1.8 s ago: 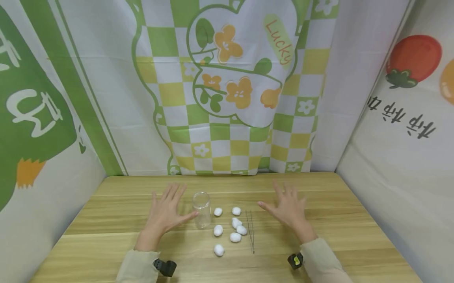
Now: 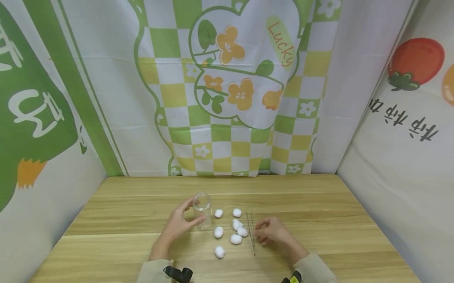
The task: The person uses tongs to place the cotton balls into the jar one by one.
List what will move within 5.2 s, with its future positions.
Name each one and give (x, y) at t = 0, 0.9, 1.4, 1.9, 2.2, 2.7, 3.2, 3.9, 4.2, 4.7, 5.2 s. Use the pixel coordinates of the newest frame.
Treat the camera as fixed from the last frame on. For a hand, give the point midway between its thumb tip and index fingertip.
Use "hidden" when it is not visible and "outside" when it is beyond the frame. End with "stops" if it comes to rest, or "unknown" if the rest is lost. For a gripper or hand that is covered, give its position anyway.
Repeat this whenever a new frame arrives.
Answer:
metal tweezers: (252, 233) (252, 234) (253, 234) (254, 232) (255, 232) (257, 225) (261, 220) (260, 221) (257, 221) stops
right hand: (248, 230) (244, 232) (246, 233) (247, 232) (248, 231) (249, 226) (252, 221) (250, 217) stops

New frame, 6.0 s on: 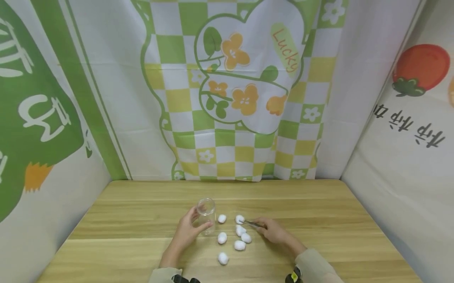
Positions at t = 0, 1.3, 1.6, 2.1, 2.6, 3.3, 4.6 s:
metal tweezers: (255, 225) (254, 217) (251, 216) (248, 212) (243, 208) (233, 206) (226, 206)
white cotton ball: (240, 219) (240, 212) (237, 210) (232, 206) (228, 203) (217, 202) (210, 202)
right hand: (248, 223) (250, 216) (247, 213) (243, 210) (239, 207) (230, 206) (222, 205)

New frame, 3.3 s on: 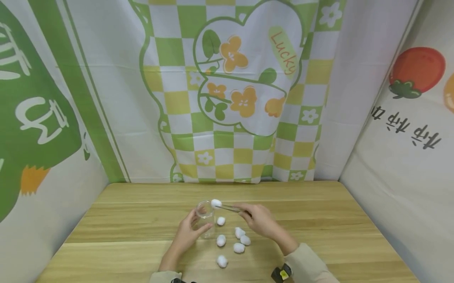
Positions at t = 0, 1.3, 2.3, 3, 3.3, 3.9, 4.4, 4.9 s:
metal tweezers: (232, 208) (225, 208) (229, 209) (233, 211) (234, 214) (236, 218) stops
white cotton ball: (216, 204) (209, 204) (207, 222) stops
right hand: (229, 208) (221, 207) (226, 210) (228, 211) (230, 213) (232, 217) stops

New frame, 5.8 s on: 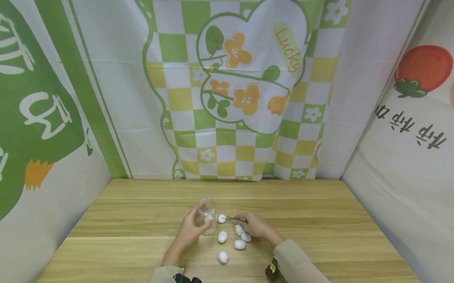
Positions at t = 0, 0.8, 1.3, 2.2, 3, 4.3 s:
metal tweezers: (236, 219) (237, 216) (240, 215) (240, 210) (238, 201) (226, 203)
white cotton ball: (222, 219) (224, 216) (226, 214) (226, 209) (223, 199) (211, 202)
right hand: (230, 219) (233, 215) (236, 214) (236, 209) (235, 201) (224, 202)

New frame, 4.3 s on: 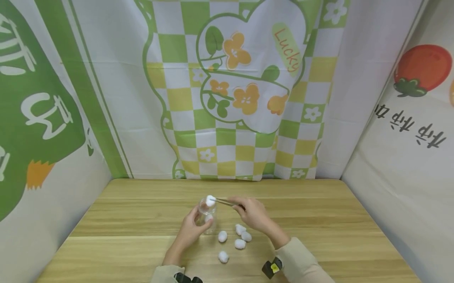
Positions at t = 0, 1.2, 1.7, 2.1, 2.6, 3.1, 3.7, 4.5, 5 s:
metal tweezers: (226, 202) (228, 202) (231, 204) (235, 208) (236, 218) (235, 225) (233, 235) (233, 238) (233, 239)
white cotton ball: (211, 201) (211, 227) stops
right hand: (224, 202) (225, 203) (228, 205) (231, 208) (232, 217) (232, 223) (232, 234) (230, 239) (231, 239)

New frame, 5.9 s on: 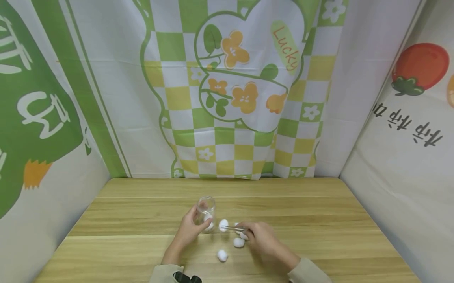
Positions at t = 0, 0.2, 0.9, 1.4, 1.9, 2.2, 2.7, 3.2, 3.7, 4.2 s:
clear plastic jar: (206, 215) (206, 214) (213, 216) (219, 219) stops
metal tweezers: (235, 228) (236, 225) (243, 213) (243, 208) (238, 210) (237, 212) (236, 211) (242, 213) (244, 217) (249, 221)
white cotton ball: (208, 217) (208, 217) (214, 220) (219, 223) (221, 223) (222, 223) (221, 223) (221, 223) (222, 223) hidden
white cotton ball: (210, 226) (210, 226) (215, 229) (220, 232) stops
white cotton ball: (223, 226) (225, 223) (232, 207) (231, 203) (224, 204) (222, 207) (223, 208) (225, 208) (224, 211) (220, 223)
left hand: (203, 208) (203, 208) (208, 210) (214, 214) stops
right hand: (234, 227) (235, 224) (242, 213) (242, 208) (236, 210) (234, 212) (234, 211) (239, 214) (238, 216) (241, 220)

